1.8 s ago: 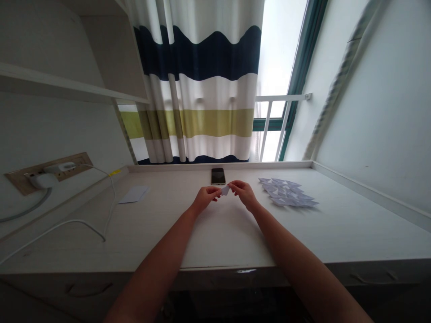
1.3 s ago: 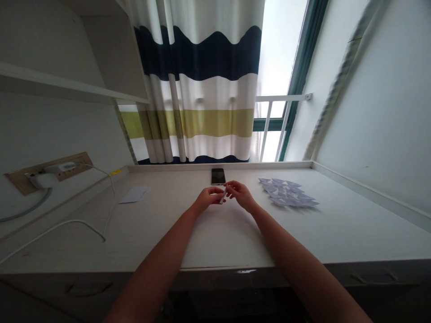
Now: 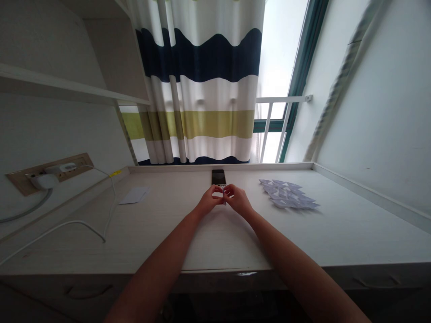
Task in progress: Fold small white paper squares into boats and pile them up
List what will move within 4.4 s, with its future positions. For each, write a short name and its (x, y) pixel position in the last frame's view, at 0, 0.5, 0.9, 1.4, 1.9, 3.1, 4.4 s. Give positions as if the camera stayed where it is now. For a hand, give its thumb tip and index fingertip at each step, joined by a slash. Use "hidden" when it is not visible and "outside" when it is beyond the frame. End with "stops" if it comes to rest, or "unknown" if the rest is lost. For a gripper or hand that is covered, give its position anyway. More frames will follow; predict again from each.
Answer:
left hand: (227, 200)/(223, 192) (228, 200)/(224, 192) (228, 199)/(224, 189) (229, 198)/(225, 189) (228, 193)/(224, 190) (224, 193)/(222, 185) (223, 188)/(220, 185)

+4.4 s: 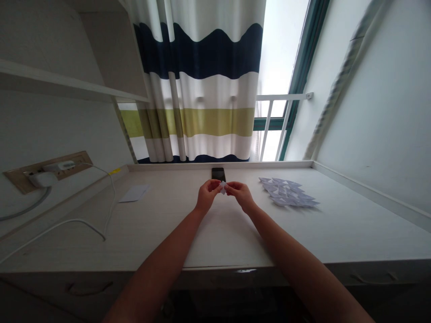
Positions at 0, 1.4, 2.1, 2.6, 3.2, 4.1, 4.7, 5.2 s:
left hand: (223, 186)/(220, 183) (227, 192)/(225, 193) (222, 187)/(221, 190) (225, 191)/(222, 190) (226, 194)/(222, 191) (224, 193)/(222, 192) (223, 190)/(221, 189) (224, 191)/(221, 188)

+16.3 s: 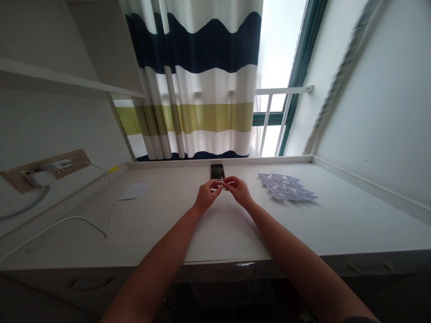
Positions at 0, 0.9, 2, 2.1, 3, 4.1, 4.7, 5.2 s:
left hand: (224, 187)/(222, 186) (226, 188)/(222, 184) (224, 188)/(220, 183) (224, 187)/(219, 182) (224, 188)/(220, 184) (220, 182)/(217, 181) stops
right hand: (222, 184)/(223, 183) (222, 186)/(222, 184) (222, 186)/(222, 180) (223, 185)/(223, 181) (222, 186)/(222, 186) (227, 179)/(229, 181) (227, 177)/(229, 181) (223, 183)/(224, 182)

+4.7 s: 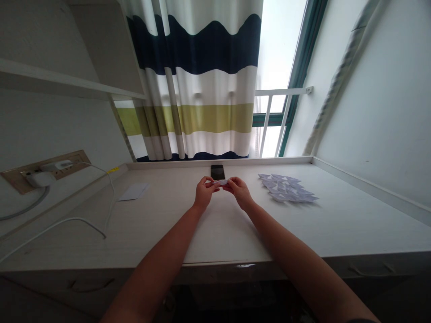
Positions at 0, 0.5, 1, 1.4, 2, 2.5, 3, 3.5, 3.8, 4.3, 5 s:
left hand: (221, 183)/(214, 183) (222, 185)/(216, 181) (222, 185)/(217, 181) (222, 186)/(219, 180) (218, 182)/(220, 183) (219, 183)/(219, 185) (220, 183)/(221, 182) (222, 185)/(223, 182) (221, 185)/(224, 182) stops
right hand: (227, 178)/(229, 182) (223, 184)/(224, 183) (222, 186)/(222, 184) (223, 185)/(224, 185) (224, 184)/(225, 184) (222, 186)/(224, 185) (220, 187)/(222, 189) (221, 189)/(222, 190) (222, 189)/(223, 189) stops

